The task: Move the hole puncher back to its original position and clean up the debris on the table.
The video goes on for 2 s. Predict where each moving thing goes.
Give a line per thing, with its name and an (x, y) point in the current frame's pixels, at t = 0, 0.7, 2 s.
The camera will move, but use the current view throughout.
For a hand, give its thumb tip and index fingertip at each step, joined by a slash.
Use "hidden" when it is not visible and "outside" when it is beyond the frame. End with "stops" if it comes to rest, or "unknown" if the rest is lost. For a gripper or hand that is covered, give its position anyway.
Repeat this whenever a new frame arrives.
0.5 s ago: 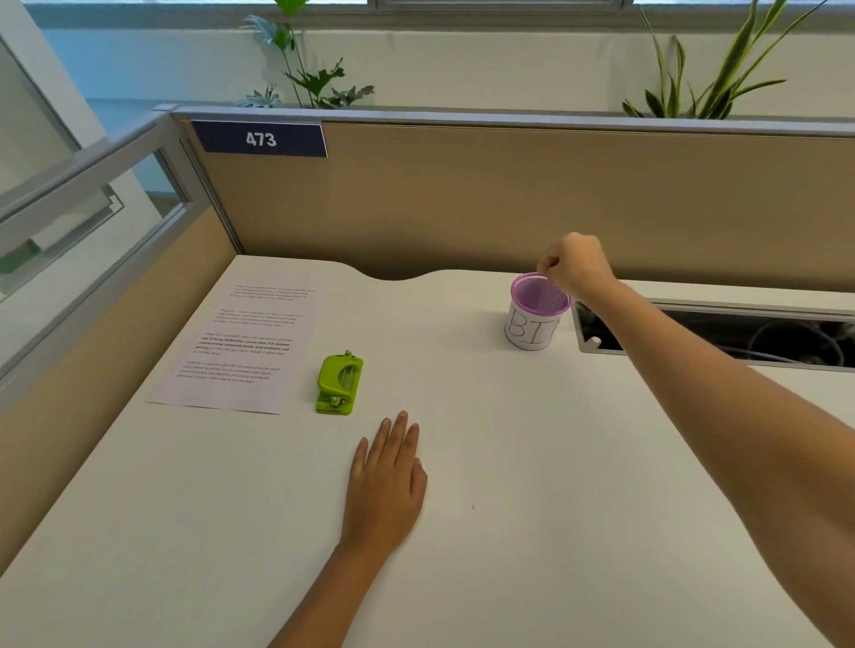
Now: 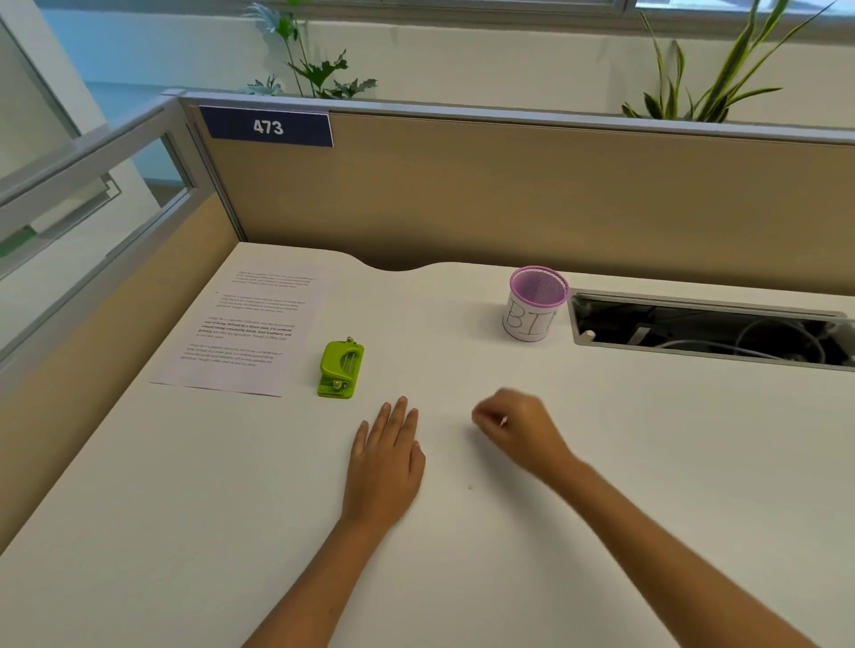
right hand: (483, 419)/(478, 424) (482, 473)/(486, 486) (565, 263)/(550, 270)

